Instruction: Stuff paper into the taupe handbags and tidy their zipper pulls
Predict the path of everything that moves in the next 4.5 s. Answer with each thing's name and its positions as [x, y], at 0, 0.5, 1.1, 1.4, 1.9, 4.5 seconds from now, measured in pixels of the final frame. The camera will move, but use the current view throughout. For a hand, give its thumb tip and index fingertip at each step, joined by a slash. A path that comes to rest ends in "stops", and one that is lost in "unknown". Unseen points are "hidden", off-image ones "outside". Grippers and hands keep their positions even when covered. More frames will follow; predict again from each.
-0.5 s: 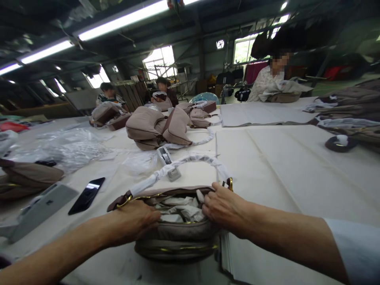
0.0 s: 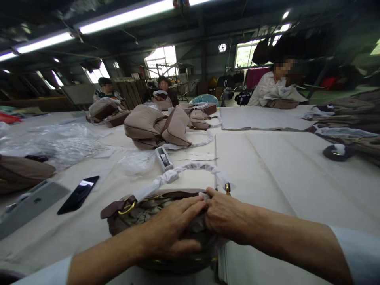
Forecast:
taupe handbag with wrapped handle: [166, 234] [174, 235] [170, 238] [168, 236] [170, 237] hidden
crumpled paper stuffing: [153, 211] [146, 217] [138, 218] [138, 218] [138, 218] hidden
left hand: [192, 244]/[204, 206] [206, 219]/[210, 208] [201, 206]/[200, 208] [219, 207]/[214, 217] [199, 208]/[197, 217] unknown
right hand: [213, 223]/[219, 227] [214, 195]/[215, 197] [222, 189]/[223, 201] [222, 188]/[224, 200] [221, 190]/[226, 205] unknown

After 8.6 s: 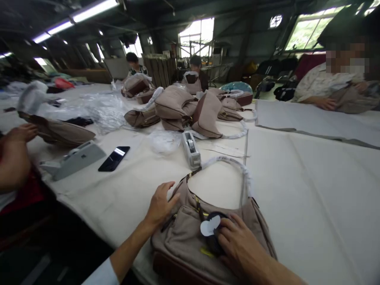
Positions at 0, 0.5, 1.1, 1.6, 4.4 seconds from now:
taupe handbag with wrapped handle: [205, 237] [220, 238] [179, 215] [171, 209] [171, 209]
coiled black strap: [216, 231] [213, 184] [210, 190] stops
off-white packing paper sheet: [315, 202] [315, 202] [315, 202] [337, 234] [302, 201]
left hand: [180, 195]/[179, 188] [205, 220]/[209, 223] [172, 195]/[177, 199] [246, 232]/[248, 223] [340, 218]/[326, 206]
right hand: [219, 253]/[219, 242] [224, 195]/[218, 188] [240, 205]/[235, 202] outside [338, 239]/[326, 229]

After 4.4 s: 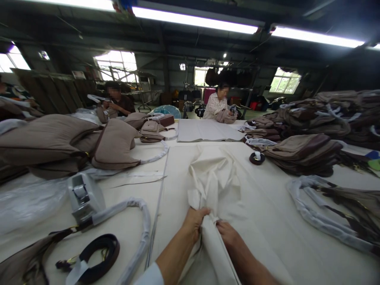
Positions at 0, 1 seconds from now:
right hand: [215, 230]/[212, 224] [153, 268]/[150, 259]

